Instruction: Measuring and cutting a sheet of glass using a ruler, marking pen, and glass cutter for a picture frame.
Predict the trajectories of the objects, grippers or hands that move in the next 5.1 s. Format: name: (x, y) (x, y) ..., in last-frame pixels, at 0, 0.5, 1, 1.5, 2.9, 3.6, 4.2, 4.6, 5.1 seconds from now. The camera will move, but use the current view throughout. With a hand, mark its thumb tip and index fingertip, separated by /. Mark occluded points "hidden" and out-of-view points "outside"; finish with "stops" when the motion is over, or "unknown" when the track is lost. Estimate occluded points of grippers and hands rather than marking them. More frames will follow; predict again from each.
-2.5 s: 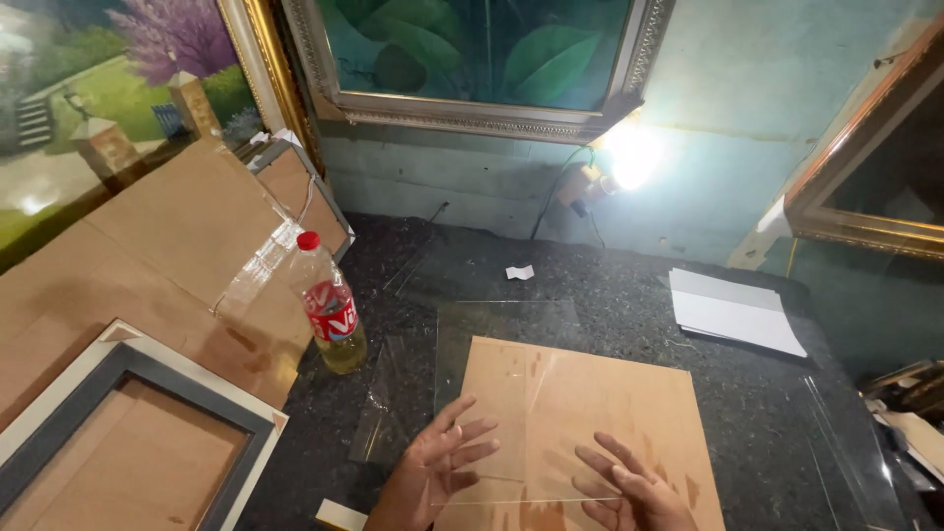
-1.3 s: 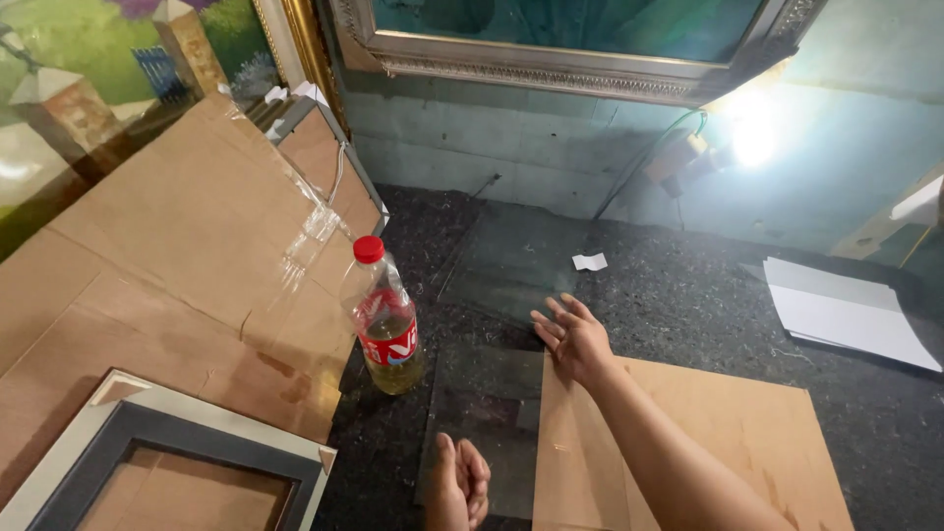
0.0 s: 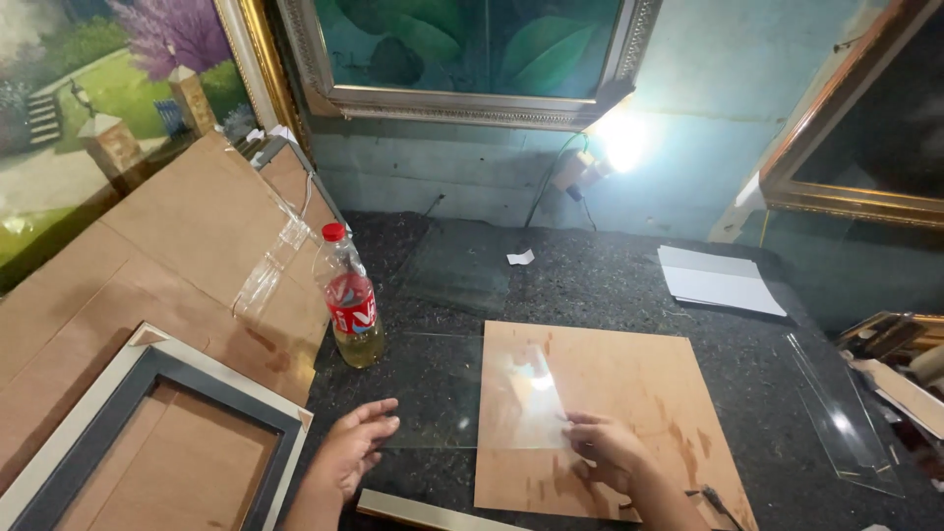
clear glass pane: (475, 391) (609, 382) (633, 406) (572, 401) stops
cream and gold wooden strip: (435, 516) (435, 516) (435, 516) (435, 516) outside outside outside stops
long steel ruler: hidden hidden hidden outside outside outside outside (752, 477) (763, 478)
left hand: (396, 421)/(397, 405) (510, 386)/(517, 368) (544, 319)/(553, 325) (493, 418)/(485, 405) (558, 528)/(551, 519) outside outside (604, 522)/(598, 510) (563, 494)/(533, 439)
right hand: (566, 431)/(552, 418) (719, 402)/(720, 377) (767, 450)/(741, 432) (643, 414)/(635, 403) outside outside outside (752, 472)/(774, 490) (750, 469)/(769, 488)

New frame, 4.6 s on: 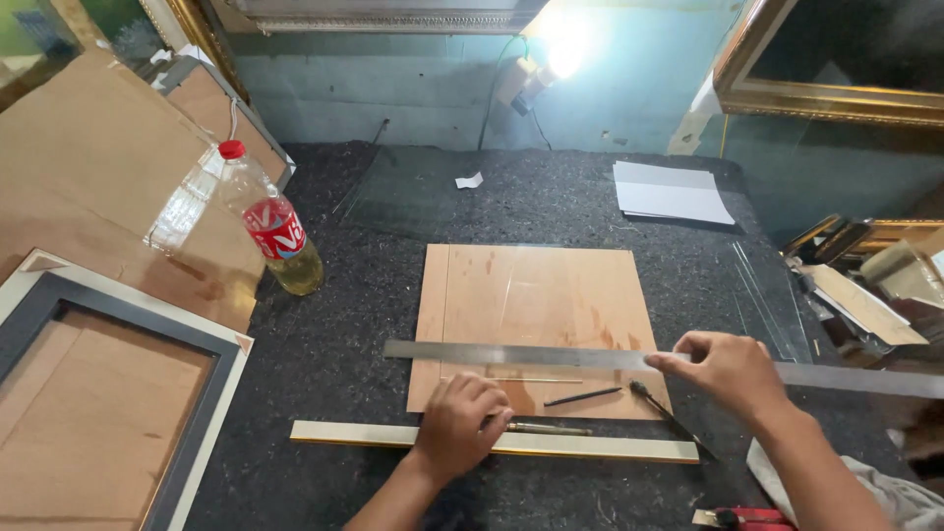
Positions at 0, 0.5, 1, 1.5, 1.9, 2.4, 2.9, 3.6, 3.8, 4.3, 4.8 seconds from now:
long steel ruler: (649, 363) (672, 368) (666, 379) (673, 381) (681, 386) (681, 383) (670, 383) stops
black marking pen: (583, 397) (583, 397) (583, 397) (583, 397) (576, 397) (625, 357) (591, 333) (579, 342) (587, 349) (575, 334) (571, 334)
left hand: (509, 411)/(505, 401) (484, 393)/(462, 348) (432, 351)/(417, 352) (442, 349)/(422, 349) (457, 342)/(419, 346) stops
right hand: (647, 358)/(671, 375) (663, 363)/(682, 379) (667, 373)/(683, 385) (674, 378)/(686, 376) (583, 405)/(575, 384) (615, 357)/(620, 354) (578, 333)/(572, 330) (576, 345)/(566, 334) (573, 350)/(570, 341) (556, 333)/(550, 331) (552, 334)/(551, 341)

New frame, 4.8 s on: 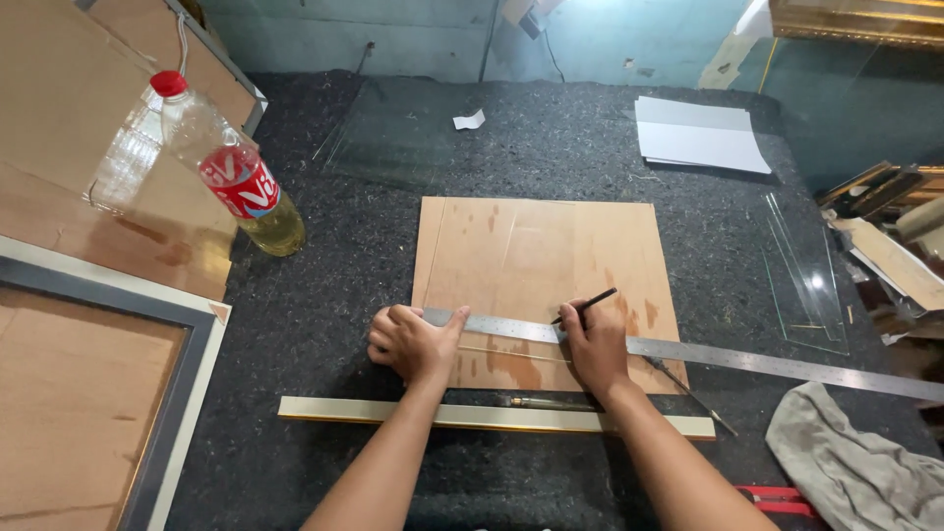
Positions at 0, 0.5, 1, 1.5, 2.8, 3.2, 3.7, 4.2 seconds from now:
long steel ruler: (681, 351) (682, 351) (682, 350) (685, 354) (684, 209) (655, 207) (645, 212) (648, 203)
black marking pen: (584, 305) (584, 307) (582, 308) (591, 304) (716, 219) (675, 222) (660, 227) (667, 218)
left hand: (464, 314)/(411, 316) (464, 314)/(412, 316) (464, 313)/(411, 315) (465, 313)/(412, 315) (424, 229)/(421, 221) (460, 202)/(443, 209) (472, 208)/(440, 211) (471, 207)/(436, 206)
right hand: (563, 306)/(561, 312) (563, 307)/(562, 313) (562, 309)/(560, 315) (572, 302)/(569, 309) (669, 201)/(689, 222) (637, 210)/(658, 218) (626, 215)/(642, 218) (632, 195)/(649, 210)

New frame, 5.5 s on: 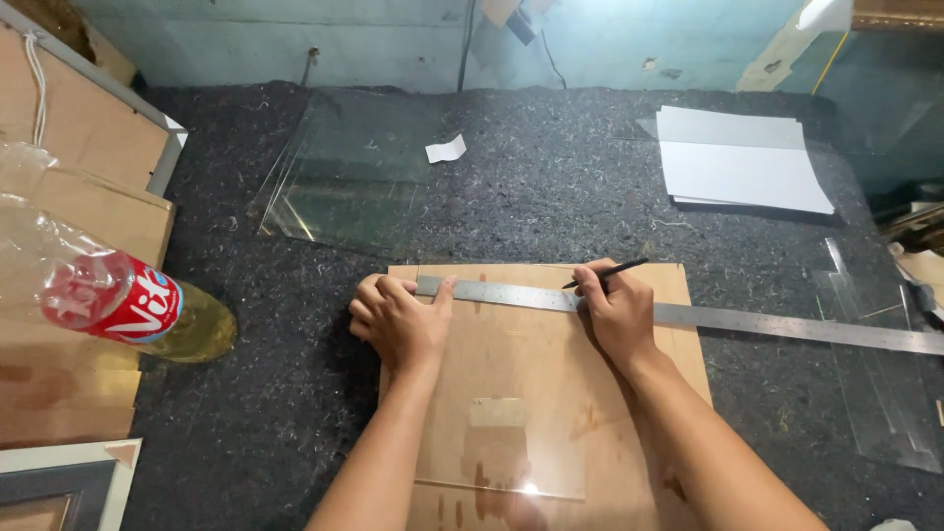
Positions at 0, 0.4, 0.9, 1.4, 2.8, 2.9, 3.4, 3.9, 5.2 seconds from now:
long steel ruler: (679, 314) (681, 313) (681, 315) (681, 317) (726, 416) (716, 488) outside outside outside
black marking pen: (606, 273) (604, 274) (604, 276) (602, 275) (752, 439) (754, 506) outside outside hidden
thin black-tipped oil brush: (715, 504) (715, 504) (715, 504) (715, 504) (715, 504) (715, 504) (715, 504) (715, 504) (524, 332)
left hand: (448, 288)/(405, 292) (448, 287)/(406, 293) (449, 287)/(406, 293) (450, 288)/(405, 292) (566, 504)/(548, 467) outside/(579, 506) outside outside (200, 469)/(132, 445)
right hand: (579, 268)/(575, 278) (576, 270)/(574, 279) (577, 269)/(574, 278) (575, 269)/(573, 279) (714, 424)/(713, 382) (707, 502)/(709, 456) outside outside outside/(519, 497)

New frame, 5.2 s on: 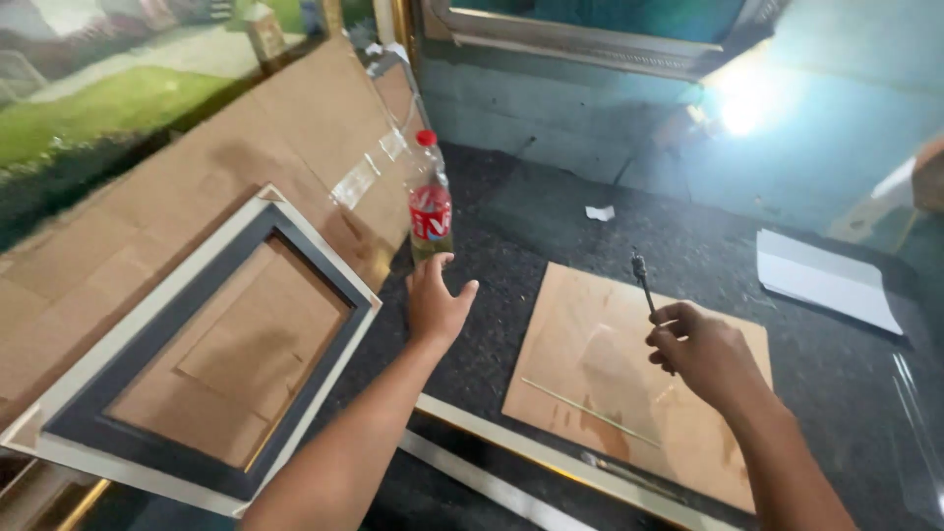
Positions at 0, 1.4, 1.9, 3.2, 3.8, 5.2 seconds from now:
thin black-tipped oil brush: (649, 298) (506, 133) (534, 265) (490, 181) (479, 170) (606, 309)
red-labelled plastic bottle of yellow oil: (429, 207) (465, 212) (463, 222) (455, 197) (451, 194) (459, 209)
red bottle cap: (426, 137) (508, 166) (531, 294) (492, 269) stops
left hand: (472, 283)/(451, 257) (475, 226)/(465, 185) (466, 234)/(461, 192) (461, 207)/(474, 175) (457, 198)/(472, 175) (471, 221)/(466, 180)
right hand: (661, 334)/(652, 327) (493, 178)/(502, 160) (519, 284)/(530, 292) (532, 208)/(527, 201) (527, 206)/(522, 203) (645, 341)/(650, 357)

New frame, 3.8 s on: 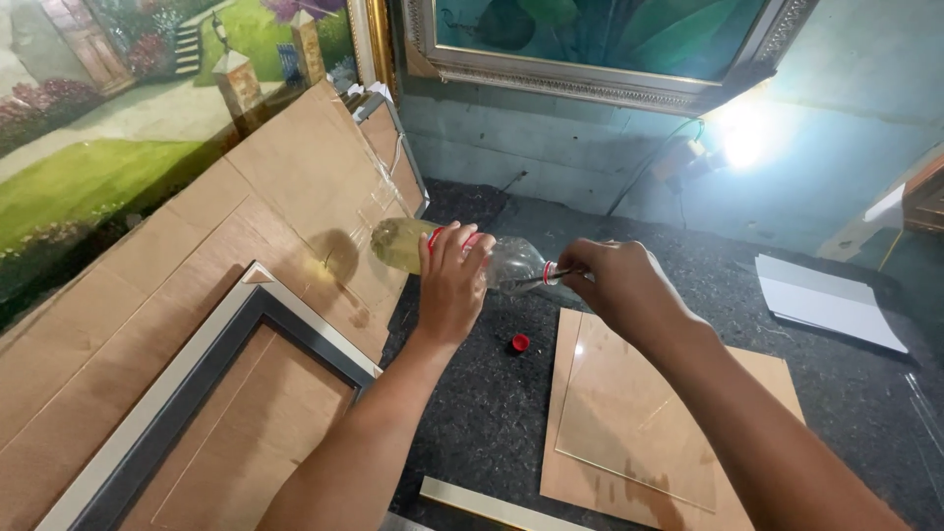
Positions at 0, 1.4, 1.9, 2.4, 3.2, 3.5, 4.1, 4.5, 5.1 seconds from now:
thin black-tipped oil brush: (555, 276) (672, 393) (644, 391) (644, 391) (644, 391) (644, 391) (655, 402) (661, 407) (734, 424)
red-labelled plastic bottle of yellow oil: (460, 255) (470, 269) (469, 281) (461, 280) (462, 276) (459, 276) (432, 265) (432, 278) (432, 278)
red bottle cap: (519, 342) (519, 342) (519, 342) (541, 258) (501, 233) (497, 231) (435, 208) stops
left hand: (474, 265)/(492, 239) (489, 286)/(483, 244) (486, 296)/(477, 251) (478, 297)/(464, 252) (481, 300)/(465, 248) (479, 298)/(461, 250) (465, 278)/(406, 234) (466, 328)/(424, 310) (651, 493)/(620, 435)
right hand: (567, 279)/(559, 274) (685, 401)/(688, 414) (540, 354)/(535, 328) (524, 265)/(543, 259) (504, 245)/(490, 225) (478, 234)/(508, 238) (478, 215)/(496, 280) (663, 400)/(682, 403) (748, 458)/(745, 461)

